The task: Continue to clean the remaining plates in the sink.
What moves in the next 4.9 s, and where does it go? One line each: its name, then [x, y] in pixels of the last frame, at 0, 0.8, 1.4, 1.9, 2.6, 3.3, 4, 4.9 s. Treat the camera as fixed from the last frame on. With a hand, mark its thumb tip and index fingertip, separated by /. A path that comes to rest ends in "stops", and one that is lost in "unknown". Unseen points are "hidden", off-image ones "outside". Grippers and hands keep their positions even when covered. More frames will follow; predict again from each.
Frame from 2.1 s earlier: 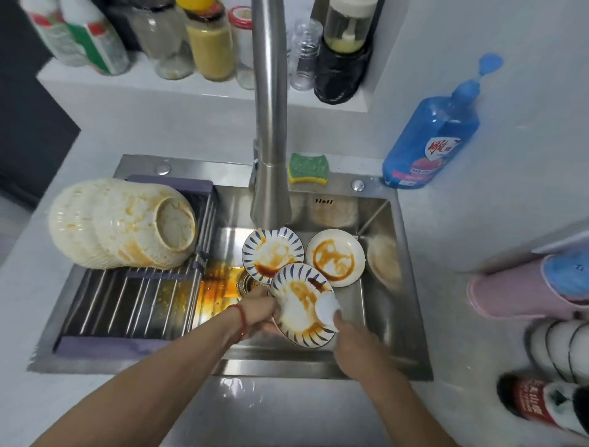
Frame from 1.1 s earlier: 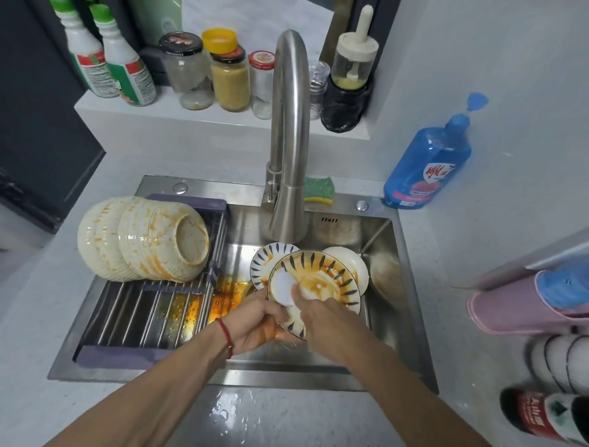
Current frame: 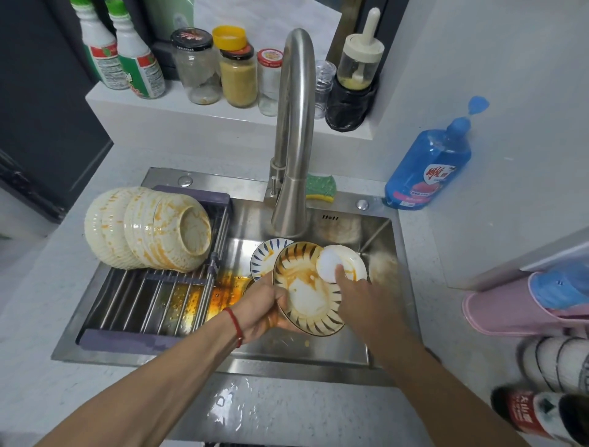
white plate with blue striped rim: [309, 288] [301, 285] [296, 278] [307, 286] [306, 279] [315, 296] [304, 287] [295, 280]
white dish brush: [331, 270] [317, 289] [305, 307] [288, 278] [312, 304] [315, 263] [313, 290] [302, 317]
left hand: [290, 312]/[306, 281] [279, 313]/[297, 275] [272, 306]/[287, 265] [278, 313]/[300, 286] [278, 291]/[289, 276] [293, 316]/[311, 289] [277, 311]/[301, 277] [271, 305]/[289, 272]
right hand: [350, 292]/[341, 255] [327, 320]/[323, 279] [321, 337]/[315, 294] [308, 307]/[295, 267] [336, 322]/[322, 284] [337, 294]/[325, 254] [333, 319]/[324, 279] [322, 343]/[310, 305]

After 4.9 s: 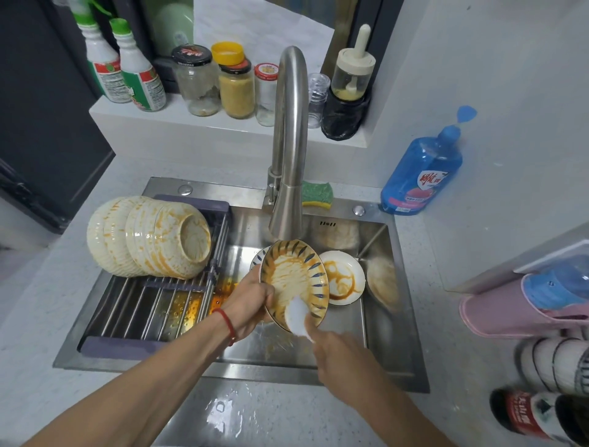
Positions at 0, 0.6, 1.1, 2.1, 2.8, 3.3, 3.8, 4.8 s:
white plate with blue striped rim: [294, 285] [300, 299] [321, 286] [274, 296] [275, 300] [282, 298] [277, 294] [277, 293]
white dish brush: [300, 321] [350, 286] [370, 291] [304, 275] [321, 282] [324, 283] [326, 288] [327, 298]
left hand: [270, 310]/[287, 277] [265, 306]/[290, 296] [320, 296]/[310, 279] [279, 307]/[286, 281] [271, 313]/[279, 288] [281, 317]/[268, 289] [270, 308]/[265, 278] [279, 305]/[282, 284]
right hand: [320, 346]/[308, 309] [328, 320]/[334, 284] [349, 289]/[350, 292] [317, 307]/[308, 268] [332, 301]/[317, 275] [339, 302]/[323, 278] [344, 307]/[326, 278] [343, 327]/[332, 286]

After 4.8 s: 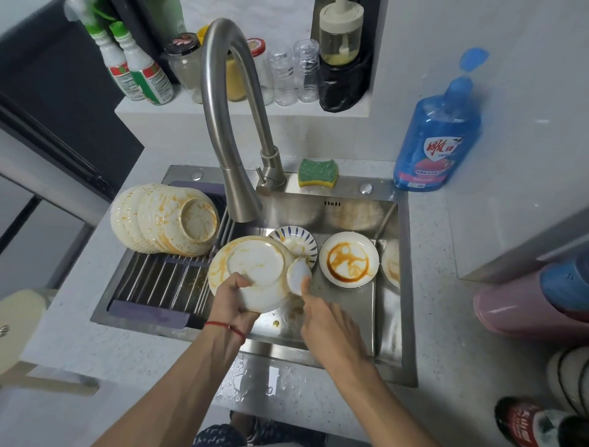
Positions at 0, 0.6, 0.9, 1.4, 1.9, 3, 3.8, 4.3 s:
white plate with blue striped rim: [253, 273] [255, 274] [255, 276] [271, 285] [262, 283] [264, 287] [265, 283] [282, 280]
white dish brush: [300, 280] [286, 293] [288, 296] [295, 266] [292, 280] [282, 280] [283, 292] [334, 281]
left hand: [253, 284]/[260, 265] [259, 284]/[266, 270] [263, 285]/[270, 271] [274, 290]/[262, 262] [263, 287]/[251, 255] [268, 293]/[257, 260] [261, 293]/[256, 257] [284, 277]/[276, 252]
right hand: [313, 310]/[308, 268] [308, 326]/[296, 279] [314, 329]/[299, 281] [302, 289]/[295, 258] [309, 307]/[296, 271] [297, 310]/[286, 271] [305, 318]/[289, 282] [312, 262]/[316, 260]

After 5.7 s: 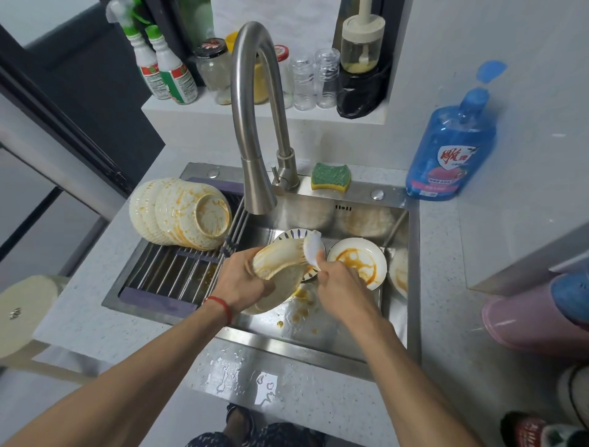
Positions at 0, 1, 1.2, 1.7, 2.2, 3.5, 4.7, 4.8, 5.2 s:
white plate with blue striped rim: [278, 274] [267, 269] [257, 264] [199, 259] [154, 290] [158, 287] stops
white plate with blue striped rim: [296, 238] [296, 238] [296, 238] [296, 238] [296, 238] [296, 261] [297, 276] [293, 282] [284, 269]
white dish brush: [314, 254] [314, 255] [300, 250] [257, 265] [233, 273] [333, 273] [269, 254] [295, 249] [261, 292]
left hand: [271, 290]/[275, 255] [259, 286]/[266, 251] [250, 279]/[257, 245] [186, 268]/[195, 242] [144, 287]/[152, 282] [287, 276]/[288, 271] [260, 298]/[285, 275] [259, 299]/[283, 279] [248, 276]/[269, 267]
right hand: [324, 274]/[317, 246] [319, 272]/[312, 251] [311, 267]/[298, 246] [262, 283]/[253, 264] [233, 289]/[233, 272] [336, 289]/[326, 285] [284, 280]/[276, 247] [307, 275]/[300, 243] [277, 314]/[266, 288]

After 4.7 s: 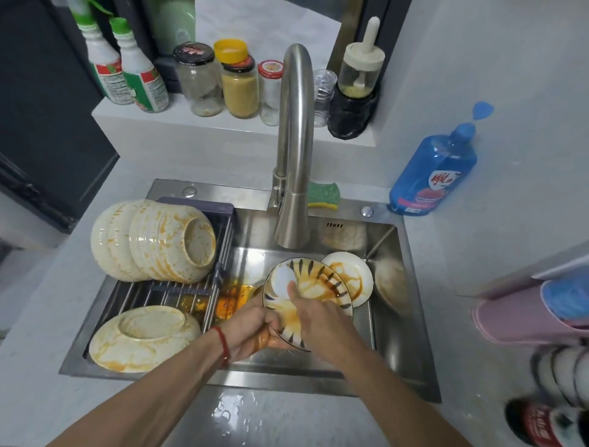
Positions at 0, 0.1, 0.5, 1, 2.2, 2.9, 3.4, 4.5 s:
white plate with blue striped rim: [307, 302] [305, 310] [293, 296] [298, 303] [296, 303] [292, 297] [304, 318] [305, 304]
white dish brush: [285, 285] [310, 276] [284, 328] [312, 279] [317, 295] [294, 324] [313, 288] [293, 306]
left hand: [283, 335]/[303, 305] [283, 337]/[301, 309] [266, 312]/[284, 298] [274, 335]/[289, 295] [268, 339]/[286, 292] [265, 336]/[280, 284] [277, 345]/[300, 313] [270, 266]/[287, 301]
right hand: [307, 312]/[292, 277] [328, 303]/[313, 269] [308, 351]/[287, 322] [330, 307]/[319, 273] [327, 327]/[321, 289] [312, 358]/[302, 314] [329, 317]/[320, 284] [318, 339]/[303, 296]

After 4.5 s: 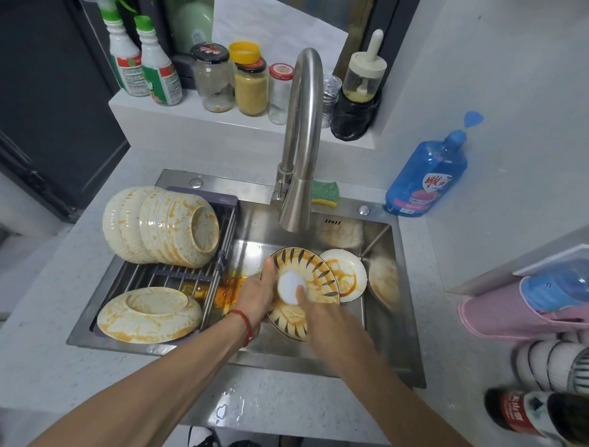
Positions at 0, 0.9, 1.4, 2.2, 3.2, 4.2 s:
white plate with blue striped rim: [302, 292] [288, 282] [305, 282] [291, 288] [291, 285] [279, 289]
white dish brush: [293, 289] [300, 306] [280, 279] [338, 288] [309, 269] [317, 269]
left hand: [272, 251]/[286, 286] [265, 244]/[270, 272] [265, 245]/[288, 280] [259, 274]/[267, 269] [304, 280]/[291, 266] [293, 292]/[281, 273]
right hand: [314, 320]/[302, 281] [318, 330]/[308, 294] [297, 311]/[283, 271] [338, 307]/[336, 279] [324, 296]/[316, 252] [324, 285]/[318, 259]

